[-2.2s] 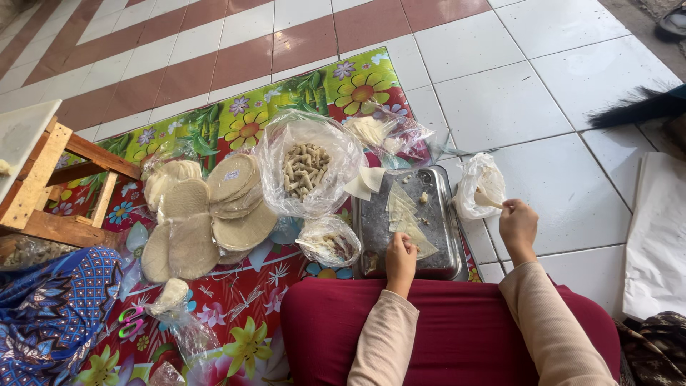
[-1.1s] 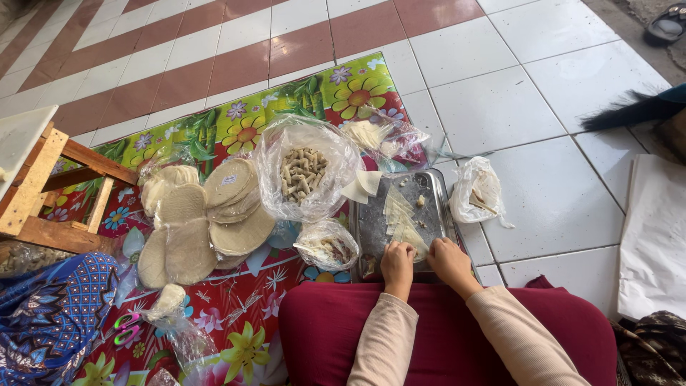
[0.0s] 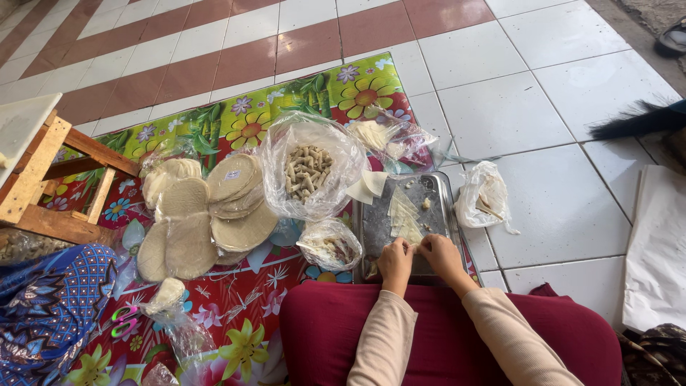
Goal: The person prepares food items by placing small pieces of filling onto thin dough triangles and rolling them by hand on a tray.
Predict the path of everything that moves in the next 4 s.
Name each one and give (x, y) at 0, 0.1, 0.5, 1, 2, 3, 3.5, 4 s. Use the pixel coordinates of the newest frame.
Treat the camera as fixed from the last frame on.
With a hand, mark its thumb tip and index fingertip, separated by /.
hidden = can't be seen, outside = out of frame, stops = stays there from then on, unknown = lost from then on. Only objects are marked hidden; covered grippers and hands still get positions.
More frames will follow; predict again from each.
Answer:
thin dough triangle: (413, 241) (412, 239) (411, 238) (413, 240) (411, 240) (412, 240) (412, 234) (376, 207)
left hand: (412, 247)/(406, 245) (412, 246)/(405, 242) (412, 248)/(411, 248) (415, 248)/(410, 248) (409, 245)/(409, 244) (408, 242)/(408, 237) (407, 240)/(407, 235) (374, 211)/(377, 215)
right hand: (419, 247)/(424, 245) (420, 246)/(425, 240) (420, 247)/(423, 248) (419, 247)/(423, 246) (416, 250)/(416, 248) (419, 242)/(417, 241) (419, 240)/(416, 237) (504, 206)/(503, 201)

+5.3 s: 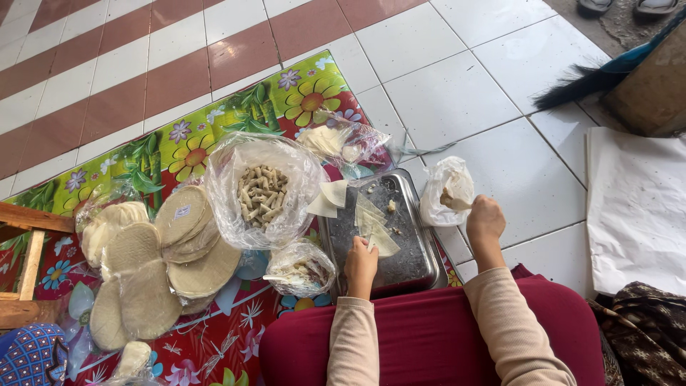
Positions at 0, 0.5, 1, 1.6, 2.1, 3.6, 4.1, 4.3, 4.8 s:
small plastic spoon: (458, 203) (452, 207) (457, 211) (388, 243) (385, 241) (451, 215) stops
right hand: (477, 204)/(475, 205) (467, 207)/(464, 206) (481, 219)/(477, 218) (405, 247)/(401, 242) (408, 250)/(400, 240) (387, 250)/(396, 245) (383, 252)/(379, 239) (383, 255)/(378, 247) (381, 236)/(383, 234)

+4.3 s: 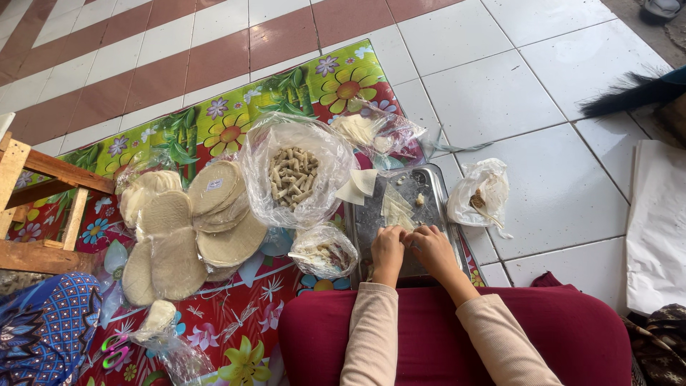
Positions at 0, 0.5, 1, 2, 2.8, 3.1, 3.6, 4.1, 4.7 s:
thin dough triangle: (406, 233) (405, 228) (406, 225) (408, 226) (405, 219) (404, 217) (405, 217) hidden hidden
left hand: (403, 238)/(404, 233) (403, 230)/(399, 229) (404, 230)/(403, 228) (405, 225)/(401, 224) (403, 223)/(402, 219) (402, 225)/(403, 217) (405, 218)/(400, 216) (313, 196)/(295, 192) (400, 234)/(394, 230)
right hand: (412, 249)/(408, 241) (411, 230)/(413, 228) (409, 230)/(412, 230) (412, 227)/(412, 227) (410, 224)/(409, 221) (409, 220)/(410, 216) (417, 207)/(422, 196) (492, 227)/(501, 225) (517, 216)/(511, 213)

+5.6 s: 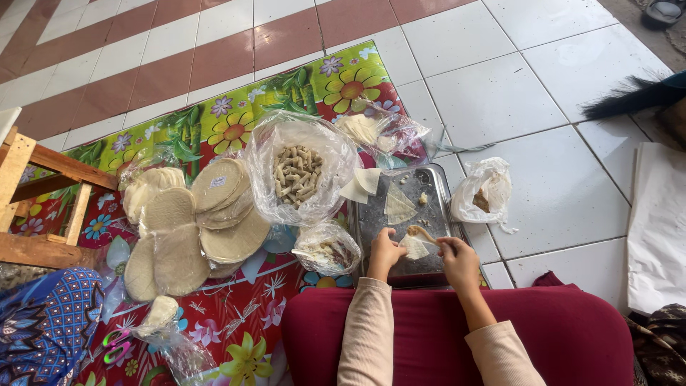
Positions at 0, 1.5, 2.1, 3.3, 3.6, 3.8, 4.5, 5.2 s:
small plastic spoon: (423, 235) (423, 234) (484, 204) (492, 209) stops
thin dough triangle: (414, 248) (409, 241) (411, 242) (405, 231) (405, 229) (405, 228) stops
left hand: (406, 250)/(393, 231) (407, 243)/(399, 231) (407, 245)/(406, 242) (405, 238)/(401, 237) (403, 236)/(402, 234) (407, 237)/(402, 236) (403, 233)/(401, 232) (403, 229)/(403, 229)
right hand: (444, 244)/(440, 239) (440, 246)/(436, 240) (477, 218)/(482, 211) (411, 236)/(412, 236) (407, 244)/(411, 241) (411, 235)/(414, 235) (410, 235)/(411, 234) (412, 229)/(411, 230)

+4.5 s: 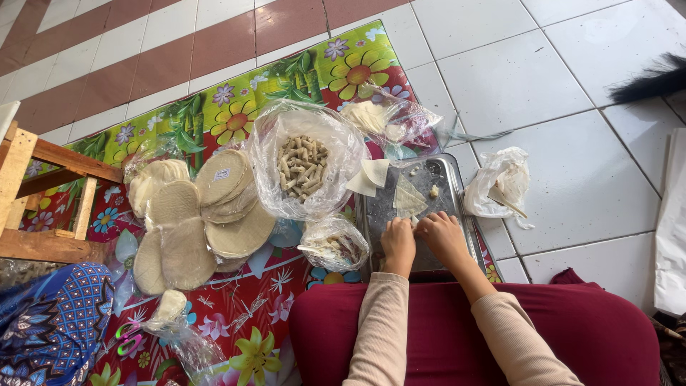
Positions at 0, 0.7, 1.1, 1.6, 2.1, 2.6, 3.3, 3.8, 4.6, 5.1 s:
small plastic spoon: (507, 203) (507, 203) (507, 203) (507, 203) (520, 197) (506, 195) (503, 196) (514, 199) (420, 209) (420, 209)
thin dough triangle: (415, 223) (415, 222) (414, 220) (403, 216) hidden hidden hidden hidden hidden hidden
left hand: (412, 227)/(409, 226) (411, 223)/(411, 223) (411, 222)/(410, 221) (412, 213)/(406, 215) (370, 200)/(365, 197) (406, 220)/(396, 214) (407, 222)/(397, 218) (401, 221)/(392, 220) (400, 219)/(395, 212) (404, 214)/(399, 208)
right hand: (419, 230)/(420, 229) (421, 224)/(419, 225) (418, 223)/(419, 220) (474, 195)/(480, 188) (532, 202)/(533, 202) (512, 205)/(509, 203) (517, 209)/(511, 206) (538, 217)/(530, 212) (437, 225)/(432, 213) (438, 225)/(433, 213)

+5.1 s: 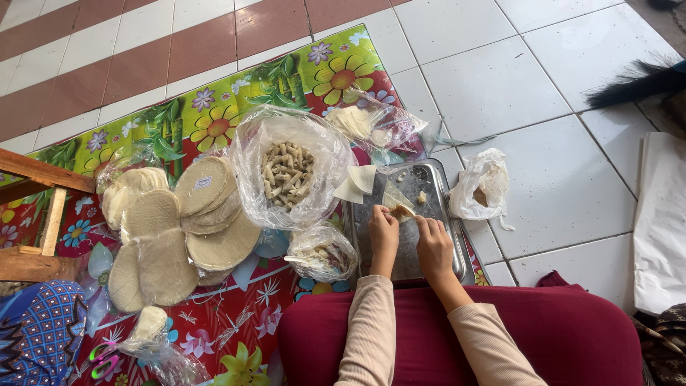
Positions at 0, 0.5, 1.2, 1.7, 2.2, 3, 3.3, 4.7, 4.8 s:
small plastic spoon: (407, 212) (454, 203) (479, 194) (485, 207) stops
right hand: (426, 227)/(420, 215) (477, 216)/(470, 214) (446, 202)/(445, 201) (406, 218)/(417, 211) (398, 223)/(398, 212) (400, 214)/(400, 209) (397, 205)/(403, 204) (404, 215)/(402, 207) (405, 212)/(402, 206)

